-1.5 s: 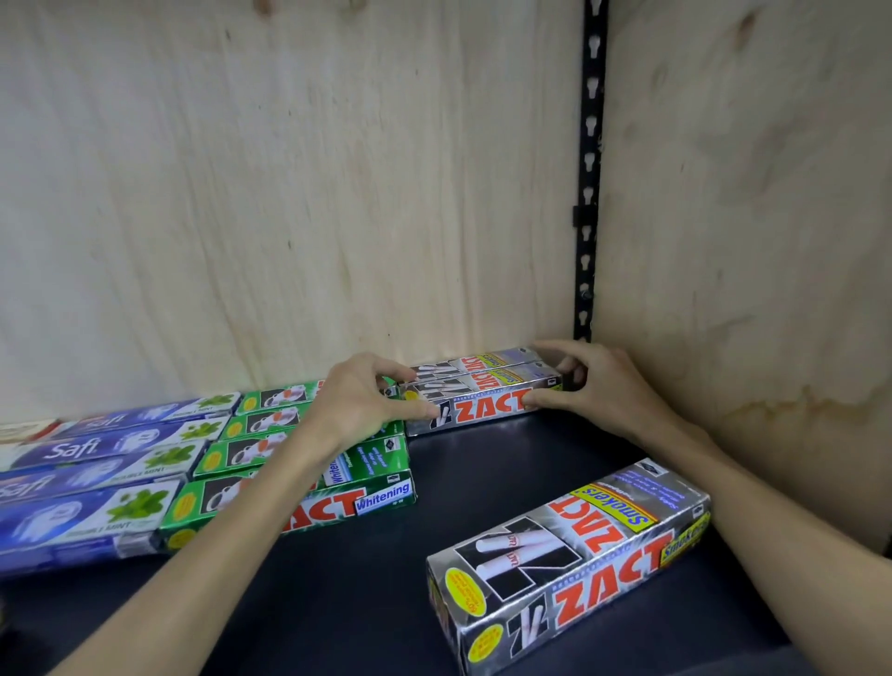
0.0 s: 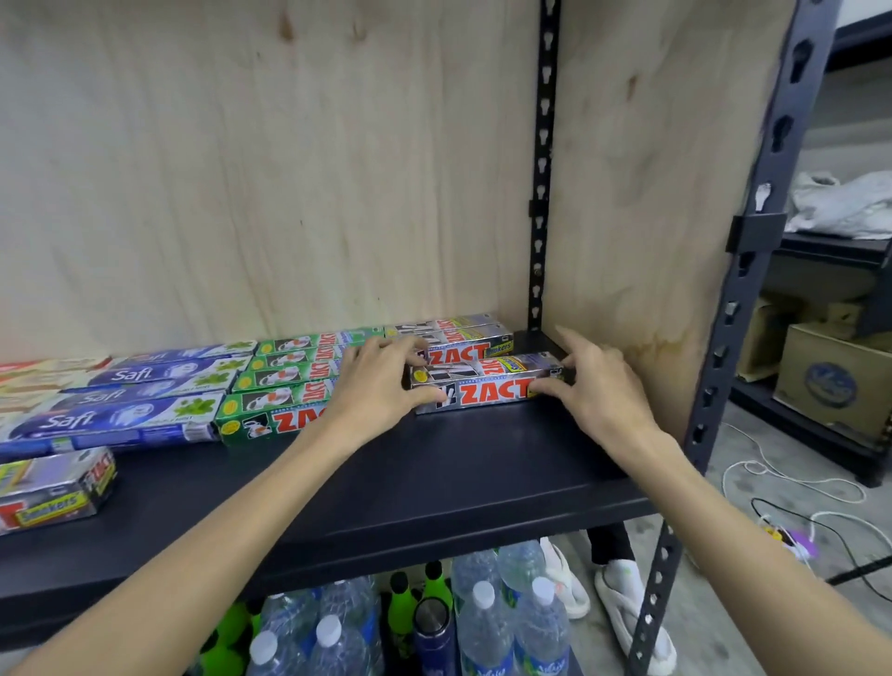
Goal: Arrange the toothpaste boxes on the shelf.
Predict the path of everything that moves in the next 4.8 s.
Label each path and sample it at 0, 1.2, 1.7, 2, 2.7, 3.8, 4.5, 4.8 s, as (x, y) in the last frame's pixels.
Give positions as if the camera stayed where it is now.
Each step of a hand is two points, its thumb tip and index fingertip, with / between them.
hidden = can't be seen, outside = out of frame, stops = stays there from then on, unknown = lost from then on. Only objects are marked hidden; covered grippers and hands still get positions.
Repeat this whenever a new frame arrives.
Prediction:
silver Zact toothpaste box: (485, 382) (458, 363) stops
silver Zact toothpaste box: (42, 492) (42, 492) (42, 492) (42, 492) (94, 466) (491, 403) (468, 381) (467, 380)
left hand: (447, 387)/(424, 339) (422, 369)/(411, 324) (401, 349)/(386, 329) (252, 412)/(244, 372) outside (433, 426)/(408, 397) (422, 396)/(393, 340) (422, 398)/(394, 348)
right hand: (531, 381)/(557, 324) (485, 367)/(513, 300) (482, 369)/(508, 315) (368, 417)/(405, 346) (7, 524)/(41, 441) (537, 418)/(557, 348) (508, 392)/(528, 324) (506, 390)/(532, 318)

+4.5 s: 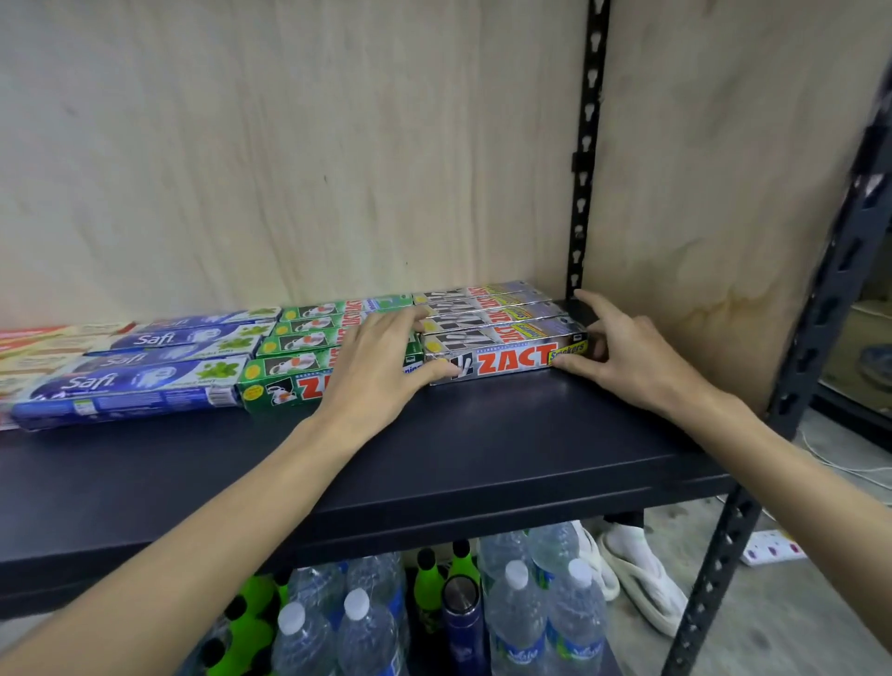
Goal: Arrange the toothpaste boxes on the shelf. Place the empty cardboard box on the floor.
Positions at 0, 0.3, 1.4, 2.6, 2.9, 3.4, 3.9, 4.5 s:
left hand: (459, 362)/(426, 303) (459, 365)/(427, 312) (461, 350)/(417, 298) outside outside outside outside outside
right hand: (552, 360)/(574, 287) (549, 358)/(579, 280) (547, 352)/(583, 284) outside outside outside outside outside

